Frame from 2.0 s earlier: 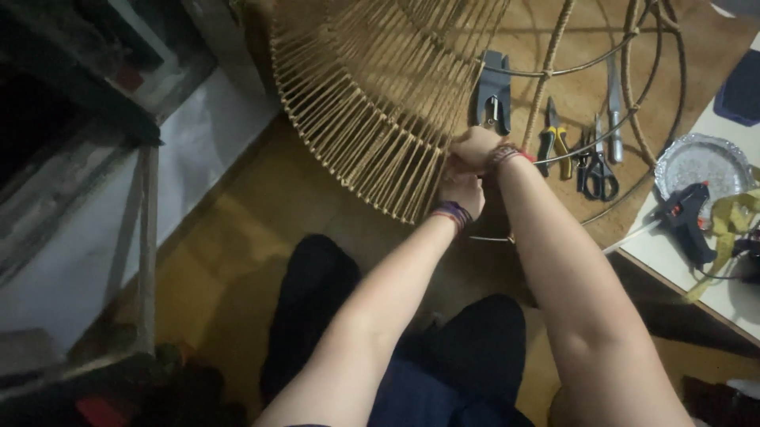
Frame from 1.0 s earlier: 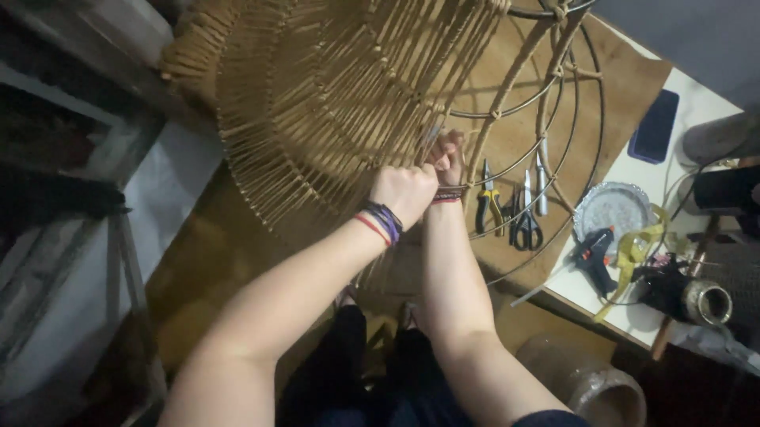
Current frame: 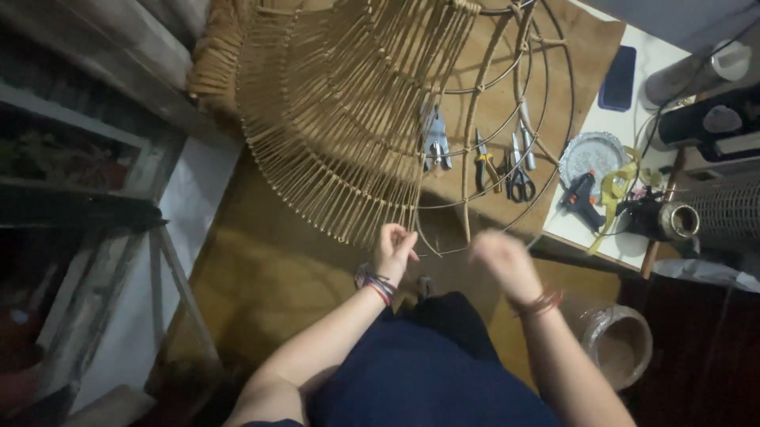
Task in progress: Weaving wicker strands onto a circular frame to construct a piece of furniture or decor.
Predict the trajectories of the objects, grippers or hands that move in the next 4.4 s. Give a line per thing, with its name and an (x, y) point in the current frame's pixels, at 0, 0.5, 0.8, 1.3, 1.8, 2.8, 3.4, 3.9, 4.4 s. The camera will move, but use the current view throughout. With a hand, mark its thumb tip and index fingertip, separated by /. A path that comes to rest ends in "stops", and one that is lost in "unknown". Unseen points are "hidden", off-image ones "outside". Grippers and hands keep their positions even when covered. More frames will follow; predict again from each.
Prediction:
long tan wicker strand: (427, 243) (425, 227) (424, 289) (416, 279) (418, 259) (426, 249) (433, 252) (419, 230) (441, 304)
left hand: (413, 233)/(403, 230) (420, 234)/(416, 245) (420, 231)/(429, 248) (416, 235)/(425, 247) (420, 245)/(417, 245) (424, 241)/(416, 241) (412, 246)/(411, 238) (413, 242)/(411, 211) (431, 223)/(426, 189)
right hand: (476, 246)/(471, 252) (452, 194)/(434, 182) (463, 312)/(469, 284) (447, 283)/(450, 289) (432, 265)/(423, 261) (445, 244)/(432, 238) (480, 205)/(457, 209) (496, 205)/(462, 193) (475, 248)/(472, 244)

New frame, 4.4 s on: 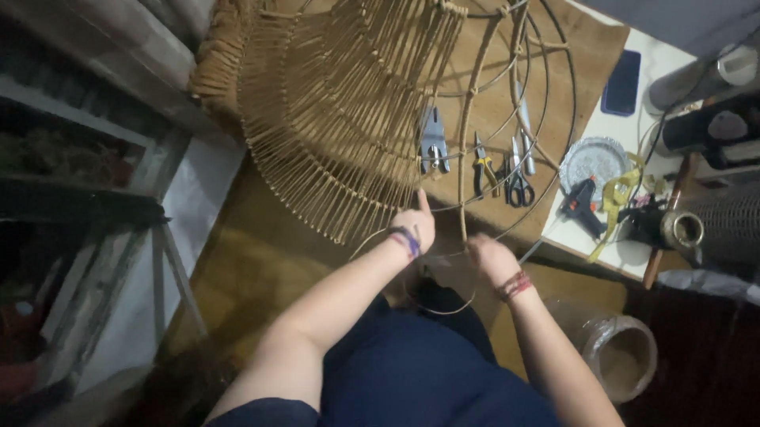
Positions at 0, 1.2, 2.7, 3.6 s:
long tan wicker strand: (433, 308) (435, 206) (426, 245) (426, 235)
left hand: (424, 227)/(420, 193) (452, 100)/(449, 102) (434, 214)/(420, 218) (417, 226)/(404, 217)
right hand: (469, 253)/(467, 249) (441, 108)/(439, 110) (449, 194)/(428, 194) (449, 197)/(425, 204)

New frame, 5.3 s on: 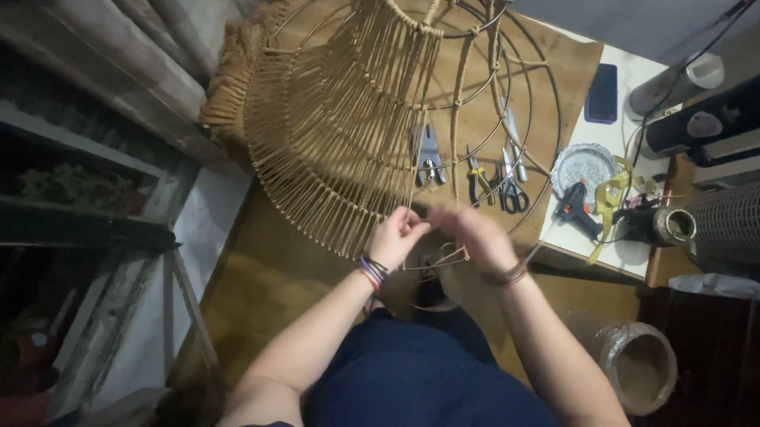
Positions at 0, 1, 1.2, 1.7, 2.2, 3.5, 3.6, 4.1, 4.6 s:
long tan wicker strand: (433, 255) (432, 270) (431, 260) (420, 192) (433, 219) (418, 247) (426, 247) (436, 295) (418, 264)
left hand: (427, 226)/(417, 220) (414, 208)/(418, 188) (414, 208)/(413, 189) (436, 213)/(430, 204) (440, 216)/(439, 205) (416, 239)/(411, 263) (418, 246)/(404, 260) (415, 239)/(420, 260) (400, 242)/(408, 254)
right hand: (452, 222)/(436, 215) (483, 300)/(487, 300) (466, 255)/(462, 253) (417, 178)/(418, 175) (420, 158)/(425, 153) (425, 275)/(424, 272) (437, 231)/(423, 230) (446, 310)/(454, 313) (430, 259)/(424, 259)

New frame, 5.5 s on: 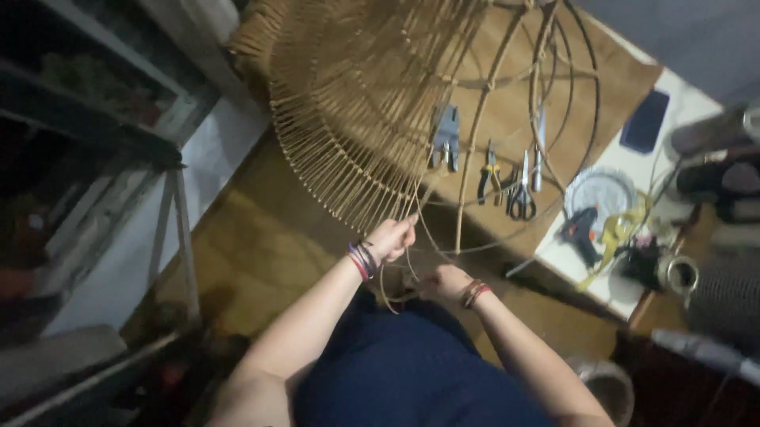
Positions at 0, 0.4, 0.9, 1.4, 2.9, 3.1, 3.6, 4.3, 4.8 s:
long tan wicker strand: (410, 267) (420, 248) (438, 229) (442, 226) (431, 275) (429, 224) (402, 200) (414, 197) (419, 201)
left hand: (417, 216)/(412, 243) (418, 222)/(418, 230) (408, 215)/(420, 221) (417, 225)/(404, 231) (406, 203)/(415, 227) (406, 212)/(418, 208) (401, 202)/(409, 207) (411, 206)/(410, 206) (411, 199)/(413, 197)
right hand: (423, 283)/(426, 279) (453, 246)/(442, 252) (480, 178)/(469, 187) (503, 162)/(486, 164) (451, 264)/(460, 267) (446, 171)/(445, 165) (434, 147)/(434, 146) (448, 160)/(436, 146) (439, 206)/(429, 203)

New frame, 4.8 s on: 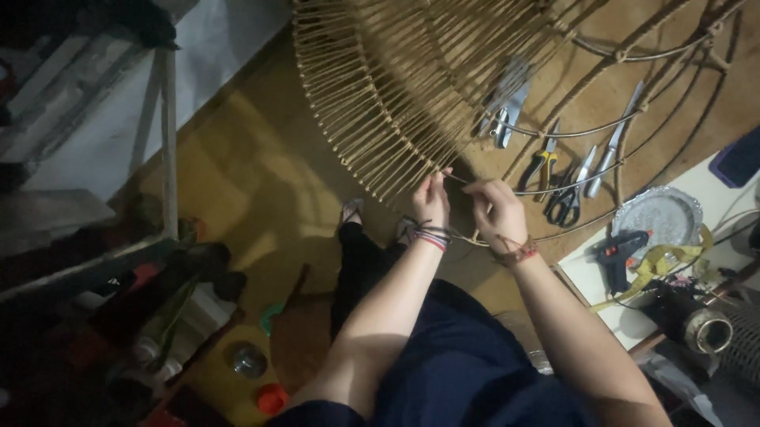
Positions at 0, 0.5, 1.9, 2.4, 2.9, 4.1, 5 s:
long tan wicker strand: (454, 178) (467, 181) (418, 229) (427, 215) (435, 211) (417, 258) (424, 239)
left hand: (442, 170)/(445, 168) (480, 193)/(479, 193) (426, 231)/(413, 243) (415, 223)/(423, 242) (424, 264)/(415, 231) (419, 231)/(416, 240) (425, 223)/(433, 237)
right hand: (478, 196)/(467, 188) (461, 166)/(461, 168) (436, 259)/(422, 245) (449, 205)/(439, 211) (462, 182)/(460, 183) (464, 245)/(449, 251) (416, 285)/(422, 293)

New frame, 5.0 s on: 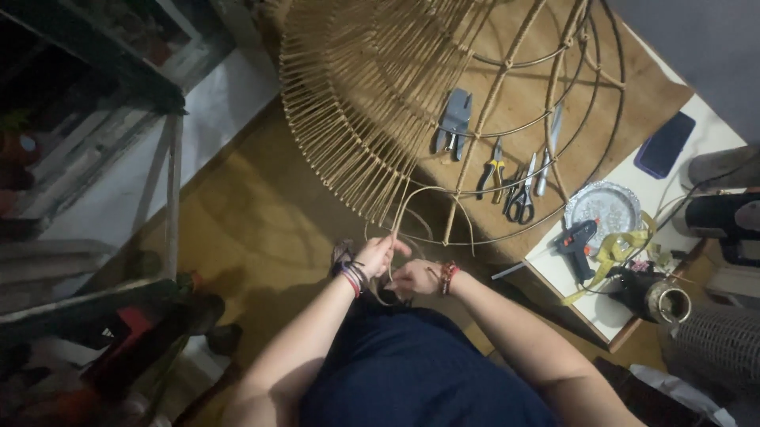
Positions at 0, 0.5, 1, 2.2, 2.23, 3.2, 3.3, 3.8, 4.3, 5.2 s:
long tan wicker strand: (394, 243) (389, 241) (391, 229) (394, 248) (394, 248) (387, 244) (381, 259) (381, 270) (392, 222) (374, 263)
left hand: (393, 229)/(402, 242) (394, 237)/(391, 243) (394, 243)/(383, 245) (385, 231)/(390, 227) (383, 231)/(390, 231) (386, 234)/(395, 241) (384, 233)/(391, 241) (385, 226)/(393, 234) (397, 194)/(403, 198) (381, 235)/(392, 246)
right hand: (391, 286)/(398, 294) (446, 201)/(433, 219) (467, 178)/(457, 191) (440, 252)/(436, 253) (431, 271)/(429, 273) (422, 224)/(421, 220) (424, 230)/(423, 226) (409, 274)/(406, 270) (399, 230)/(398, 224) (367, 292)/(365, 304)

